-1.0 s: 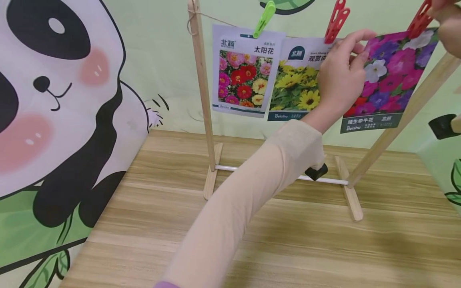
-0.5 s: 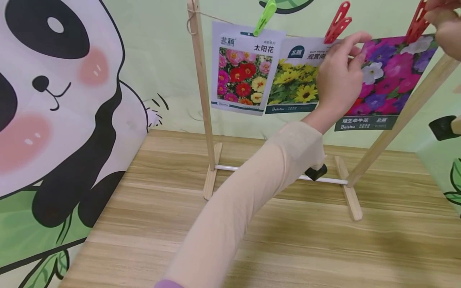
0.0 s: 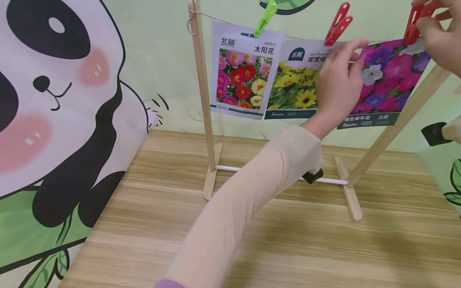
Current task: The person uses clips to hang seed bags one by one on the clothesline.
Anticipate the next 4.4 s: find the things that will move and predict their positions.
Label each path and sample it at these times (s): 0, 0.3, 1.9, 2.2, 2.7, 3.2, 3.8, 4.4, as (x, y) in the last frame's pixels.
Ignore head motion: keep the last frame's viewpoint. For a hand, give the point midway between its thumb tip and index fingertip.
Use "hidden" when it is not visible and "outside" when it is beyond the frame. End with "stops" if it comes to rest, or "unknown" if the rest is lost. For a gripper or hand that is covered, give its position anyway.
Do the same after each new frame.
left hand: (352, 58) (349, 61) (333, 77) (328, 83) (307, 92) (294, 99) (270, 112) (250, 119)
right hand: (403, 15) (402, 15) (411, 38) (405, 49) (398, 66) (394, 83) (392, 103) (384, 118)

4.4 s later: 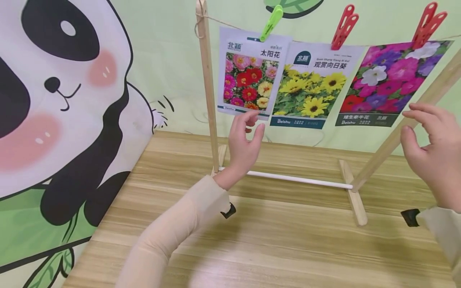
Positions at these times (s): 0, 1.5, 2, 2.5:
left hand: (256, 120) (211, 126) (199, 128) unknown
right hand: (390, 120) (401, 133) (403, 139) unknown

